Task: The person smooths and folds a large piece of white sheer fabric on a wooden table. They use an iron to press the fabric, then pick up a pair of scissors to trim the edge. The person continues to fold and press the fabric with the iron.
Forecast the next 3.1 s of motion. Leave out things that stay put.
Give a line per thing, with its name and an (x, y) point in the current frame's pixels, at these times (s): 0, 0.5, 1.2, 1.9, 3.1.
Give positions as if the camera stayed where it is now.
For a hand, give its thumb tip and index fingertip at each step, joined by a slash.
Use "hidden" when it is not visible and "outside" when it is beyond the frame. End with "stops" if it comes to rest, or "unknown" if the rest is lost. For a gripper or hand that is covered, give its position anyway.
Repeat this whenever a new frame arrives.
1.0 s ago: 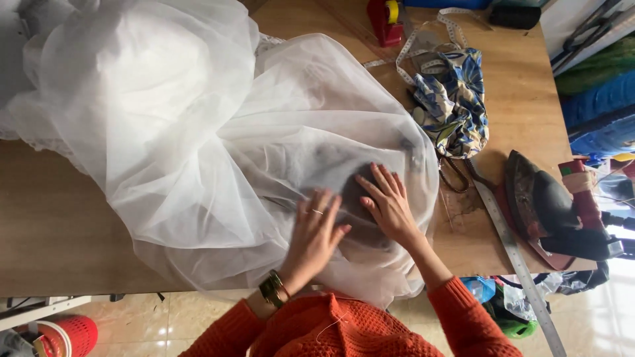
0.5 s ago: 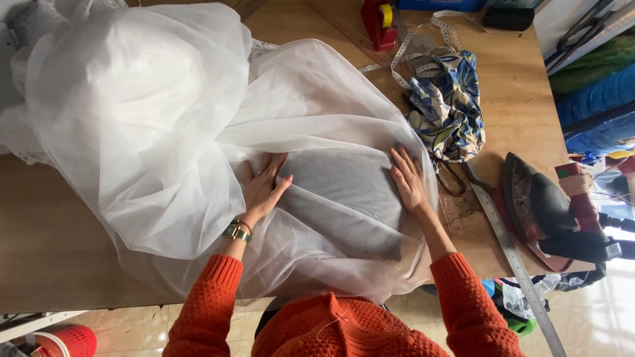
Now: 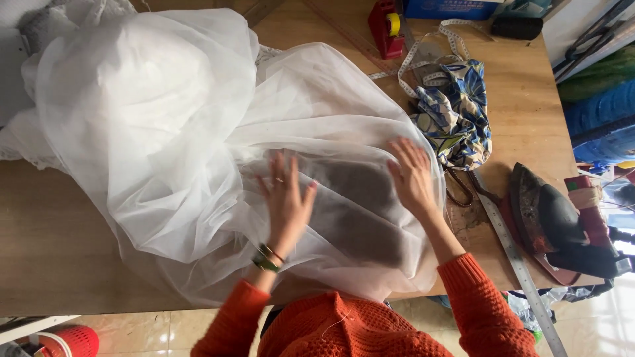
left hand: (319, 185)/(298, 157) (345, 246)/(326, 209) (362, 215)/(358, 181) (347, 202)/(343, 169) (369, 225)/(359, 188)
right hand: (385, 164)/(387, 145) (333, 171)/(324, 155) (401, 185)/(396, 166) (414, 186)/(415, 164) (378, 174)/(372, 157)

